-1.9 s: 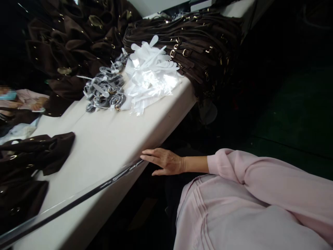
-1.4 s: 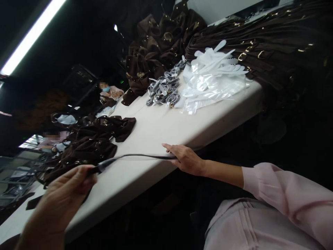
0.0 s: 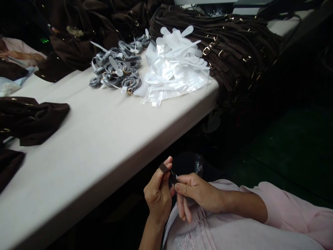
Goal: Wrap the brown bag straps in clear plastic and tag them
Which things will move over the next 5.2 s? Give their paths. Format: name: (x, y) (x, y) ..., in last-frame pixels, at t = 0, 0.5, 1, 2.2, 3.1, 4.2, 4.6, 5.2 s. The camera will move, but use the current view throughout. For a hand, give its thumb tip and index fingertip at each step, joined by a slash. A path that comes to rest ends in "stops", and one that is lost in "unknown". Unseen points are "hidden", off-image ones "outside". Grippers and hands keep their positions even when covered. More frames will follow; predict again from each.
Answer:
brown strap in clear plastic sleeve: (173, 178) (184, 184) (180, 185) (181, 196) (136, 184) (173, 178) (174, 183) (182, 199)
left hand: (167, 175)/(171, 167) (172, 182)/(179, 176) (173, 194)/(178, 187) (182, 203)/(183, 202) (134, 198)/(134, 183) (171, 183)/(173, 173) (177, 192)/(177, 186) (178, 207)/(187, 220)
right hand: (175, 184)/(174, 195) (176, 171)/(176, 190) (176, 184)/(175, 192) (185, 198)/(186, 201) (163, 184)/(153, 178) (181, 193)/(187, 192) (179, 185)/(183, 180) (180, 188)/(188, 190)

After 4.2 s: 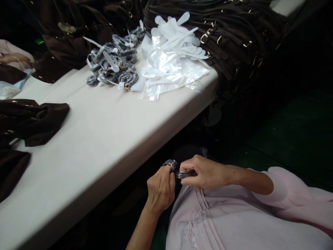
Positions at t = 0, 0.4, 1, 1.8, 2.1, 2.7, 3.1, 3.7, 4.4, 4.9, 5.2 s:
brown strap in clear plastic sleeve: (174, 169) (176, 174) (183, 188) (102, 160) (128, 155) (164, 165) (171, 193) (134, 159) (156, 157) (169, 162) (184, 190)
left hand: (172, 174)/(174, 165) (178, 183)/(178, 178) (179, 196)/(189, 208) (106, 175)/(101, 154) (139, 156)/(131, 147) (168, 176)/(168, 170) (168, 215)/(180, 202) (138, 168)/(136, 154) (159, 163)/(160, 154) (175, 175)/(174, 164) (184, 206)/(188, 194)
right hand: (183, 183)/(188, 182) (180, 176)/(184, 172) (181, 178)/(188, 180) (166, 190)/(151, 169) (166, 171)/(167, 185) (171, 168)/(175, 163) (174, 168)/(175, 175) (171, 183)/(165, 183) (179, 185)/(175, 187) (177, 167)/(179, 160) (183, 174)/(187, 175)

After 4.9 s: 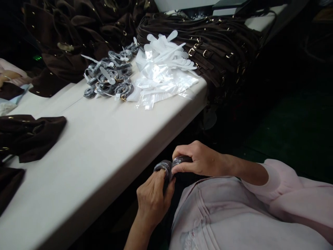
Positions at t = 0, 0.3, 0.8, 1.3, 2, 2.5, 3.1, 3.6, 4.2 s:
brown strap in clear plastic sleeve: (165, 169) (181, 196) (145, 176) (135, 167) (155, 166) (171, 177) (181, 199) (160, 175) (142, 162)
left hand: (173, 181)/(171, 171) (182, 213)/(185, 200) (129, 190)/(140, 172) (135, 173)/(133, 161) (163, 177)/(158, 162) (176, 190)/(173, 184) (184, 215)/(187, 215) (149, 189)/(158, 173) (151, 168)/(144, 159)
right hand: (173, 173)/(175, 166) (178, 180)/(183, 180) (171, 183)/(159, 170) (172, 177)/(172, 184) (172, 187)/(176, 192) (182, 184)/(173, 171) (175, 180)/(193, 187) (167, 163)/(159, 161) (164, 182)/(164, 188)

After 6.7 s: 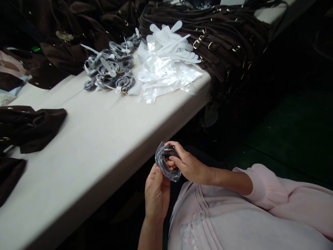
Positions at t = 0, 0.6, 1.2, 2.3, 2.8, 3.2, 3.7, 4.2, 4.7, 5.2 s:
brown strap in clear plastic sleeve: (167, 161) (167, 160) (168, 156) (160, 154) (157, 155) (141, 147) (127, 139) (120, 137) (136, 136) (137, 135)
white plastic tag: hidden hidden hidden hidden hidden hidden (154, 89) (132, 116) (126, 131) (126, 132)
left hand: (160, 166)/(166, 159) (170, 161)/(158, 148) (175, 162)/(178, 154) unknown
right hand: (171, 157)/(165, 145) (173, 158)/(165, 147) (174, 158)/(168, 143) (176, 173)/(168, 156) (172, 171)/(165, 162) (152, 96)/(150, 96) (157, 90)/(157, 90) (139, 116)/(143, 118) (139, 136)/(143, 139) (140, 136)/(142, 140)

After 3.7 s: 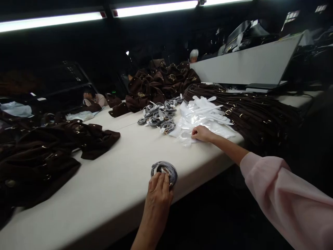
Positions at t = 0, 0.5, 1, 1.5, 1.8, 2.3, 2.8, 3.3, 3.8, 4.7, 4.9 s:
brown strap in clear plastic sleeve: (164, 174) (164, 171) (176, 174) (176, 174) (175, 174) (177, 170) (182, 167) (182, 166) (186, 162) (179, 156) (178, 156)
white plastic tag: (190, 135) (176, 156) (169, 167) (169, 168) (170, 169) (171, 166) (179, 168) (179, 170) (196, 171) (192, 165) (189, 163)
left hand: (169, 183)/(169, 173) (170, 182)/(170, 171) (183, 187)/(184, 174) (181, 185)/(182, 174) (180, 187)/(180, 176) (186, 184)/(188, 175) (185, 181)/(186, 175) (185, 176)/(177, 158) (186, 170)/(184, 162) (185, 166)/(184, 155) (184, 166)/(184, 156)
right hand: (193, 137)/(192, 137) (182, 157)/(183, 159) (180, 176)/(180, 179) (180, 176)/(179, 180) (181, 174)/(179, 178) (188, 178)/(181, 174) (184, 176)/(179, 172) (184, 173)/(177, 167) (188, 159)/(188, 163) (193, 165)/(190, 162) (189, 166)/(186, 163)

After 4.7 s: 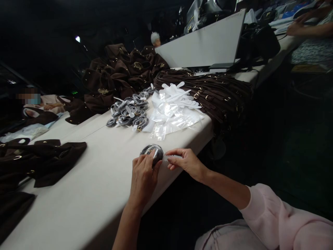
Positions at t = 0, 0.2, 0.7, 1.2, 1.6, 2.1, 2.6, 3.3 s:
white plastic tag: (166, 158) (164, 157) (161, 161) (151, 156) (149, 155) (148, 153) (150, 156) (149, 159)
left hand: (160, 162)/(158, 151) (159, 162)/(158, 151) (157, 162)/(157, 152) (155, 163)/(155, 152) (147, 155)/(149, 155) (147, 157)/(151, 154) (147, 161)/(150, 156) (150, 159)/(150, 159)
right hand: (166, 159)/(165, 156) (162, 161)/(161, 159) (166, 167)/(158, 163) (154, 159)/(149, 160) (149, 158)/(148, 157) (147, 156)/(150, 151) (151, 156)/(152, 157) (150, 159)/(151, 160)

